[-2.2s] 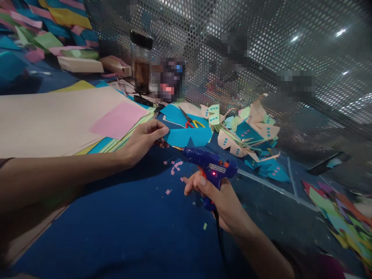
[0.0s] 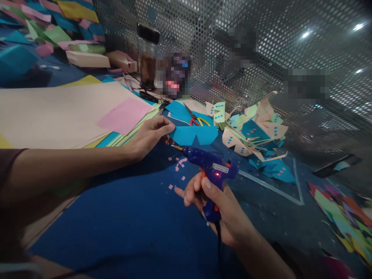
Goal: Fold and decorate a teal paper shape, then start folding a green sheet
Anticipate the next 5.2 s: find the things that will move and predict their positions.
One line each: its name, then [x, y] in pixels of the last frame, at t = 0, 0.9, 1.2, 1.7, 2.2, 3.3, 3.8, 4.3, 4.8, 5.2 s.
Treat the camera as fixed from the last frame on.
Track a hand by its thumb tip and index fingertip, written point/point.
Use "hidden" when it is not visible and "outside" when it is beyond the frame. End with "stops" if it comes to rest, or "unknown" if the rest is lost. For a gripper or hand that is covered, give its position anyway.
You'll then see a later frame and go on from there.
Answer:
blue hot glue gun: [212, 165] [209, 200] [206, 204] [201, 204] [199, 203] [229, 199] [237, 190] [233, 187] stops
notched teal paper shape: [194, 135] [195, 135] [196, 136] [196, 137] [196, 137] [197, 141] [201, 149] [203, 152] [203, 153] [201, 150]
tiny pink paper square: [171, 187] [171, 187] [171, 187] [171, 187] [171, 187] [190, 165] [218, 151] [215, 151] [215, 151] [211, 149]
left hand: [179, 126]/[172, 130] [179, 127]/[173, 131] [178, 127]/[174, 132] [179, 128]/[174, 133] [178, 128]/[174, 133] [179, 129]/[174, 135] [182, 135]/[177, 141] stops
right hand: [200, 180]/[194, 193] [199, 218]/[202, 211] [197, 220]/[203, 221] [193, 215]/[203, 225] [193, 215]/[206, 224] [212, 204]/[221, 218] [225, 191]/[240, 208] [224, 189]/[234, 204] stops

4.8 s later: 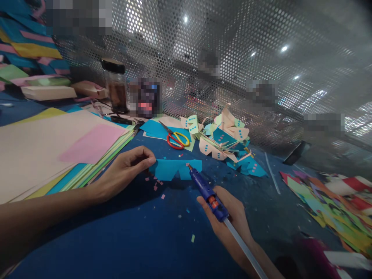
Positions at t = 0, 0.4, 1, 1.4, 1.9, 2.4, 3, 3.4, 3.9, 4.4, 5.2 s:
blue hot glue gun: [209, 195] [211, 195] [209, 196] [208, 197] [209, 197] [213, 195] [232, 181] [229, 180] [201, 203] [193, 211] [195, 208]
notched teal paper shape: [177, 168] [176, 166] [176, 165] [176, 165] [176, 165] [176, 166] [175, 163] stops
tiny pink paper square: [188, 164] [186, 162] [186, 161] [186, 161] [186, 161] [186, 161] [185, 158] [184, 156] stops
left hand: [157, 158]/[153, 165] [155, 157]/[151, 163] [155, 155]/[151, 162] [155, 156]/[151, 163] [155, 156]/[151, 163] [155, 156]/[151, 162] [155, 155]/[151, 161] stops
right hand: [202, 199]/[213, 210] [203, 198]/[214, 211] [201, 200]/[214, 211] [201, 202]/[215, 212] [207, 205]/[215, 212] [202, 199]/[213, 212] [219, 190]/[218, 207] [221, 191]/[217, 205] [192, 217]/[197, 225] [186, 224]/[197, 229] [189, 219]/[195, 229]

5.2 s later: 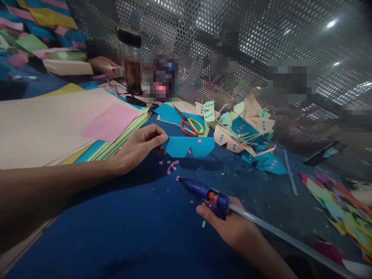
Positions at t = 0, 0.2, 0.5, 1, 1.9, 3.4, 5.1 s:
blue hot glue gun: [208, 195] [217, 194] [231, 184] [232, 183] [230, 180] [227, 178] hidden
notched teal paper shape: [189, 146] [189, 145] [190, 146] [193, 149] [194, 149] [195, 151] [191, 146]
tiny pink paper square: [199, 140] [199, 141] [200, 141] [203, 144] [204, 142] [206, 144] [201, 137]
tiny pink paper square: [178, 178] [183, 170] [199, 154] [208, 149] [208, 148] [208, 149] [202, 142]
left hand: [170, 137]/[165, 141] [169, 137]/[165, 141] [170, 137]/[165, 142] [172, 142]/[167, 146] [178, 150]/[168, 153] [178, 151]/[170, 156] [172, 146]/[166, 150]
right hand: [201, 205]/[206, 215] [206, 200]/[209, 202] [216, 190]/[219, 189] [220, 188]/[219, 187] [217, 186]/[217, 187] [217, 184]/[217, 186] unknown

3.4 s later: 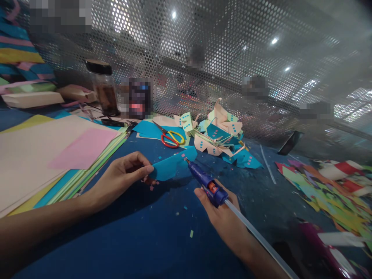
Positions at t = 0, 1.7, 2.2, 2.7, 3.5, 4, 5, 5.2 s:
blue hot glue gun: [208, 183] hidden hidden [261, 176] [211, 191] [208, 190] stops
notched teal paper shape: [173, 164] [171, 159] [171, 159] [171, 156] [171, 160] stops
tiny pink paper square: [183, 155] [179, 149] [179, 149] [178, 147] [179, 152] [180, 154] stops
tiny pink paper square: [185, 159] [181, 153] [182, 153] [181, 150] [182, 156] [182, 158] stops
left hand: [156, 167]/[149, 173] [151, 162]/[146, 167] stops

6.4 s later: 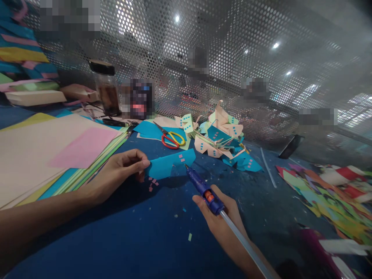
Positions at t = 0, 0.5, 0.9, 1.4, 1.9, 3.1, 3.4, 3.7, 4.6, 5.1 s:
blue hot glue gun: [205, 191] [208, 191] [218, 185] [202, 188] [185, 190] [199, 188] [216, 190] [210, 192] [207, 198] [202, 207]
notched teal paper shape: [171, 164] [171, 163] [172, 162] [165, 152] [165, 152] [165, 154] [169, 158] [170, 160] [171, 163] [169, 166]
tiny pink paper square: [181, 157] [181, 156] [180, 154] [173, 144] [172, 145] [174, 146] [177, 150] [178, 152] [179, 157] [179, 162]
tiny pink paper square: [183, 160] [182, 160] [182, 158] [175, 147] [174, 148] [176, 150] [180, 154] [180, 156] [181, 161] [179, 166]
tiny pink paper square: hidden hidden hidden [158, 178] [158, 178] [165, 173] [184, 163] [184, 163] [185, 164] [180, 171]
left hand: [151, 162]/[146, 167] [151, 161]/[146, 167] [150, 161]/[146, 167] [147, 153]/[142, 158] [147, 153]/[141, 158] [148, 155]/[143, 160] [150, 157]/[144, 163] stops
right hand: [196, 196]/[211, 209] [196, 196]/[208, 208] [202, 192]/[203, 200] [190, 198]/[195, 212] [177, 203]/[184, 210] [185, 200]/[193, 209] [201, 197]/[207, 202] [198, 195]/[207, 205] [209, 199]/[208, 201] [213, 202]/[206, 202]

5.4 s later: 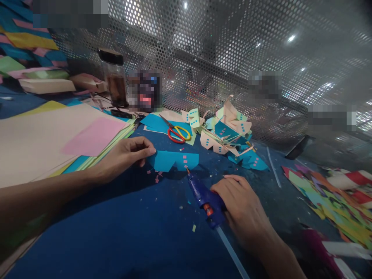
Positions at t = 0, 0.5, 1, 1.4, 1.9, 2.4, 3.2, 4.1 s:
blue hot glue gun: [205, 201] [205, 201] [204, 200] [205, 200] [204, 199] [203, 200] [223, 187] [208, 189]
tiny pink paper square: [186, 166] [186, 167] [186, 167] [186, 166] [186, 165] [186, 166] [185, 158] [186, 158]
right hand: [217, 196]/[211, 196] [217, 192]/[211, 195] [216, 193]/[211, 196] [217, 196]/[210, 195] [214, 198]/[210, 196] [211, 198]/[206, 196] [208, 190]/[212, 195] [197, 194]/[204, 204]

